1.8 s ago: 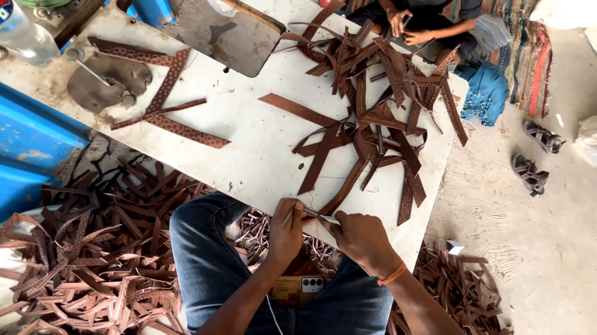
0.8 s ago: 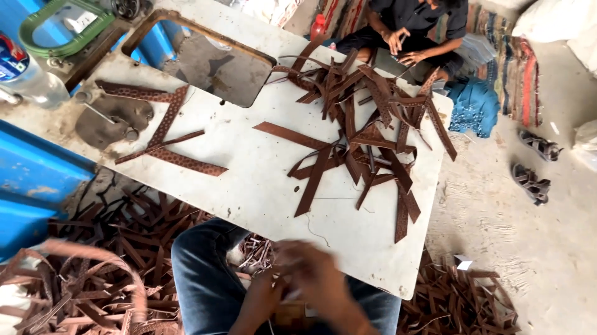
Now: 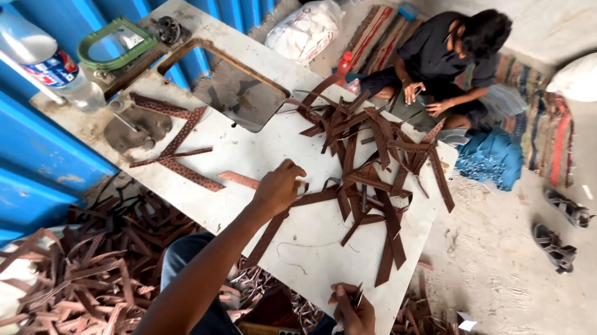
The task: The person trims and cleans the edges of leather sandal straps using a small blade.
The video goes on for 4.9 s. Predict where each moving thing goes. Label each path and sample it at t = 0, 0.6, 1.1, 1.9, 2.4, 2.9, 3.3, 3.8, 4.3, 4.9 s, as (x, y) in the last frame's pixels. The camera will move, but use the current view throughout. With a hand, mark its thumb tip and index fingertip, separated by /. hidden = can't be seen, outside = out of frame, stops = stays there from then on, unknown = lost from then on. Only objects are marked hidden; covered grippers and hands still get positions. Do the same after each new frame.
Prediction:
small metal trimming blade: (358, 296) (382, 288) hidden hidden hidden (315, 278) stops
brown leather sandal strap: (280, 205) (325, 233) (279, 233) (306, 265) stops
left hand: (301, 186)/(302, 179) (311, 229)/(315, 225) (281, 242)/(282, 228) (305, 276)/(303, 270) (304, 275)/(301, 265) (302, 270)/(298, 268) (303, 268)/(300, 267) (303, 271)/(301, 269) (301, 267)/(299, 264) (302, 266)/(300, 263)
right hand: (342, 288)/(335, 289) (367, 279)/(355, 280) (349, 286)/(353, 276) (352, 283)/(347, 272) (304, 285)/(306, 288) (316, 284)/(326, 289) (315, 284)/(326, 291) (311, 278)/(325, 284) (317, 278)/(328, 284) (318, 281)/(330, 289)

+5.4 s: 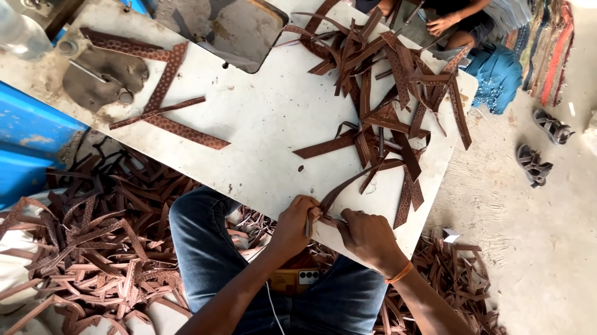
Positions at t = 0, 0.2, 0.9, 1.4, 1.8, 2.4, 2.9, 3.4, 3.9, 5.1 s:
small metal trimming blade: (334, 220) (333, 217) (328, 220) (324, 219) (324, 218) (321, 220) (321, 220) hidden hidden hidden
brown leather sandal strap: (347, 139) (347, 139) (347, 139) (347, 139) (347, 139) (347, 139) (347, 139) (347, 139) (347, 139) (275, 96)
left hand: (316, 211)/(315, 207) (317, 211)/(314, 207) (311, 212)/(307, 211) (302, 210)/(302, 208) (305, 213)/(304, 211) (298, 207)/(300, 210) (297, 206)/(301, 208) (252, 208)/(259, 200) (272, 232)/(273, 231) (307, 186)/(310, 182)
right hand: (335, 223)/(346, 229) (333, 221)/(346, 226) (327, 226)/(339, 230) (324, 225)/(336, 231) (325, 223)/(337, 227) (321, 225)/(332, 231) (319, 223)/(326, 220) (323, 226)/(332, 216) (304, 233)/(306, 216) (363, 223)/(366, 216)

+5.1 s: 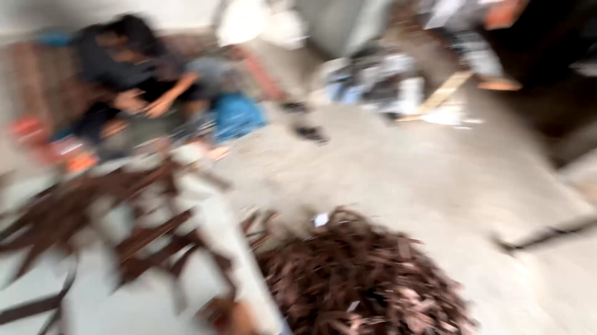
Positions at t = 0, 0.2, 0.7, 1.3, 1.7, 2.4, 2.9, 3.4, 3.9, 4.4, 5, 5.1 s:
brown leather sandal strap: (51, 303) (179, 312) (178, 329) outside outside outside outside outside outside outside stops
left hand: (181, 321)/(182, 314) outside outside outside outside outside outside outside outside outside outside outside
right hand: (245, 296)/(242, 287) (247, 290)/(241, 287) outside/(181, 325) outside/(205, 334) outside outside outside outside outside outside outside outside

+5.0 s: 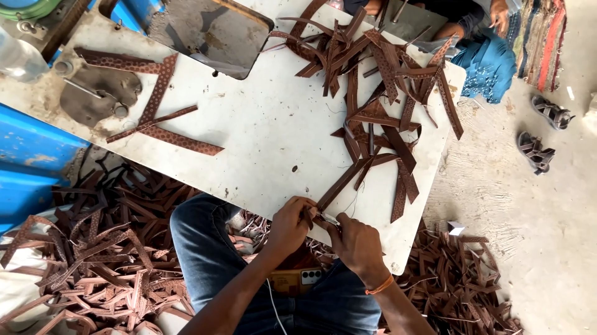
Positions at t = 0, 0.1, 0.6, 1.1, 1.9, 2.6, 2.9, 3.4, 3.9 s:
left hand: (315, 209)/(313, 209) (315, 209)/(313, 209) (315, 211)/(314, 210) (308, 211)/(310, 214) (307, 208)/(310, 209) (305, 211)/(305, 212) (305, 215)/(307, 213) (299, 210)/(302, 211) (296, 207)/(302, 210)

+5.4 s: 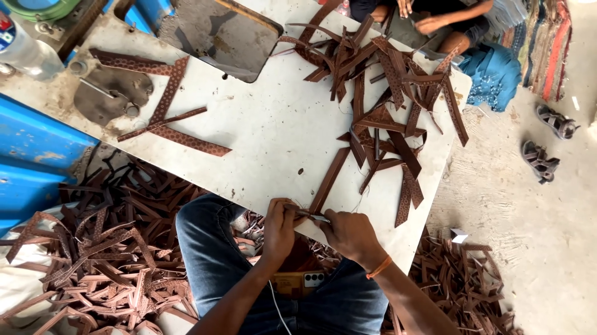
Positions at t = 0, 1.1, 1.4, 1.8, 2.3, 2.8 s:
small metal trimming blade: (319, 218) (323, 227) (338, 229) (358, 230) (380, 232) (362, 225)
brown leather sandal strap: (359, 121) (359, 121) (359, 121) (359, 121) (341, 150) (305, 178)
left hand: (290, 207)/(296, 206) (217, 240)/(230, 239) (304, 251)/(309, 255) (355, 148)/(351, 147) (342, 151)/(340, 157) (304, 183)/(302, 177)
right hand: (316, 222)/(328, 227) (311, 230)/(318, 219) (243, 258)/(245, 228) (368, 220)/(364, 219) (366, 221)/(362, 220) (351, 218)/(350, 216)

